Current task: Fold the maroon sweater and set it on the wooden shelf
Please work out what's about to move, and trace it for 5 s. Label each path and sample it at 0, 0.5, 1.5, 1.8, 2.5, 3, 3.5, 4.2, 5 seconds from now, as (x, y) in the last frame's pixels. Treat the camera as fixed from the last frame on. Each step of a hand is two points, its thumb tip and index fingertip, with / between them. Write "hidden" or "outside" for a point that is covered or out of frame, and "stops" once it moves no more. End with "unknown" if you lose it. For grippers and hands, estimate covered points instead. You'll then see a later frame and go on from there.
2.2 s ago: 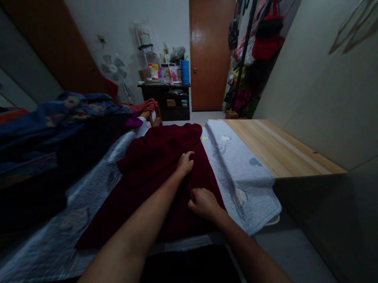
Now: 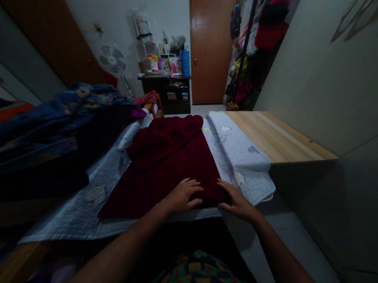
maroon sweater: (169, 167) (169, 168) (171, 166) (171, 164) (172, 162) (172, 161) (172, 157) (169, 155) (168, 155)
left hand: (200, 203)/(205, 192) (190, 200)/(202, 197) (165, 156)/(168, 150) (165, 145)/(168, 145) (177, 134)/(178, 141) (184, 144)/(179, 140) (176, 135)/(175, 136) (187, 136)/(183, 126) (184, 137)/(184, 133)
right hand: (221, 205)/(217, 184) (226, 204)/(214, 192) (191, 154)/(193, 147) (191, 154)/(193, 147) (195, 149)/(193, 148) (198, 129)/(201, 128) (196, 131)/(201, 127) (188, 134)/(188, 131) (186, 127)/(189, 125)

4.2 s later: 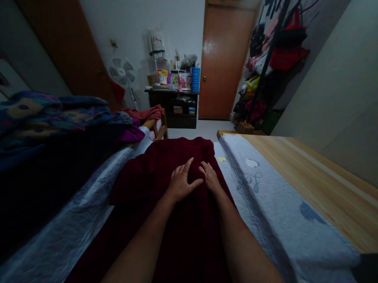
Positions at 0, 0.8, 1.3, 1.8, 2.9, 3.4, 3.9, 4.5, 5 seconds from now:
maroon sweater: (170, 208) (168, 202) (171, 204) (174, 203) (175, 200) (175, 199) (175, 198) (174, 200) (173, 207)
left hand: (200, 179)/(195, 160) (195, 177)/(194, 169) (193, 179)/(193, 170) (192, 180)/(192, 171) (212, 154)/(217, 153) (209, 157)/(212, 150) (211, 155)/(211, 152) (210, 157)/(211, 152) (192, 190)/(192, 177)
right hand: (200, 169)/(200, 163) (196, 156)/(199, 152) (203, 164)/(203, 160) (202, 167)/(204, 161) (203, 168)/(204, 160) (214, 168)/(215, 163) (218, 170)/(218, 162) (210, 172)/(211, 162) (212, 170)/(212, 161)

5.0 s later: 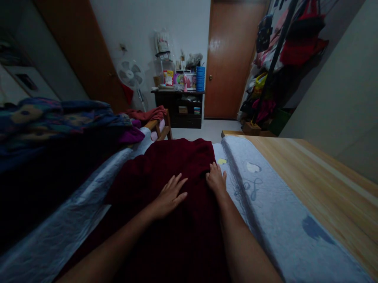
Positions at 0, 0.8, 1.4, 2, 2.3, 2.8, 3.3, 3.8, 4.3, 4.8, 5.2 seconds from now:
maroon sweater: (167, 209) (163, 215) (165, 216) (165, 218) (165, 218) (165, 216) (165, 216) (161, 220) (164, 217) stops
left hand: (186, 193)/(187, 179) (169, 204)/(170, 209) (147, 206)/(150, 202) (147, 189)/(152, 187) (152, 192)/(154, 189) (177, 214)/(173, 205) (182, 229)/(179, 226) (169, 216)/(167, 221) (174, 207)/(175, 203) (171, 208)/(171, 207) (165, 195)/(162, 196)
right hand: (209, 173)/(211, 164) (203, 165)/(199, 161) (197, 169)/(199, 163) (201, 166)/(198, 163) (198, 169)/(198, 164) stops

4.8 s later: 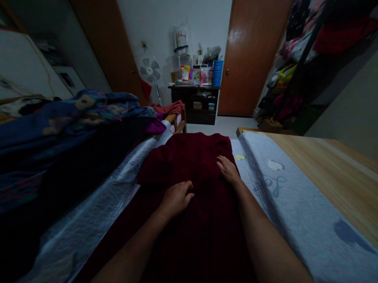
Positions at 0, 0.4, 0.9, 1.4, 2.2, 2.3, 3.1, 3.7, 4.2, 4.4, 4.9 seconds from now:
left hand: (192, 194)/(192, 193) (191, 180)/(186, 181) (183, 175)/(179, 176) (211, 222)/(204, 198) (198, 194)/(198, 200) (199, 191)/(201, 197) (192, 189)/(188, 171) (197, 187)/(193, 171) (202, 162)/(200, 159) (198, 161)/(198, 160) (198, 161)/(201, 156)
right hand: (217, 163)/(216, 158) (217, 162)/(215, 158) (221, 164)/(217, 157) (226, 167)/(220, 156) (222, 163)/(218, 156) (223, 163)/(218, 156) (228, 157)/(224, 157) (222, 161)/(222, 155) (224, 159)/(224, 155) stops

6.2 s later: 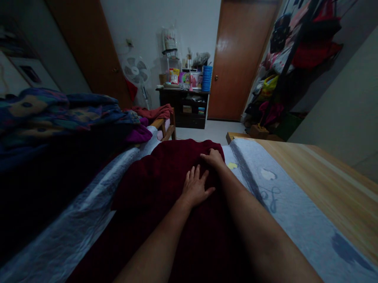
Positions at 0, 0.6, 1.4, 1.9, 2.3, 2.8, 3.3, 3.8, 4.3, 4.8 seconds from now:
right hand: (200, 156)/(205, 153) (208, 158)/(206, 157) (202, 158)/(204, 151) (218, 166)/(218, 164) (216, 175)/(217, 173) (220, 173)/(218, 173) (222, 173)/(218, 171) (221, 173)/(220, 166) (217, 163)/(218, 161) (208, 159)/(209, 155)

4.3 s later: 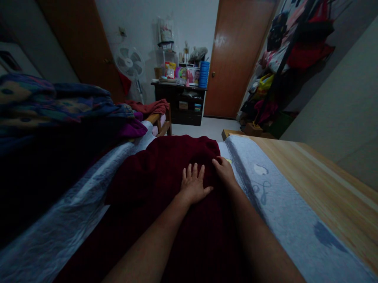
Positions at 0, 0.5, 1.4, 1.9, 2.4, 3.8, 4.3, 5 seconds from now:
maroon sweater: (167, 208) (167, 206) (168, 208) (169, 220) (169, 250) (158, 269) stops
right hand: (213, 159)/(214, 157) (204, 155)/(204, 151) (203, 157)/(202, 152) (208, 200)/(209, 182) (219, 281)/(223, 239) outside/(232, 278) outside outside/(230, 282)

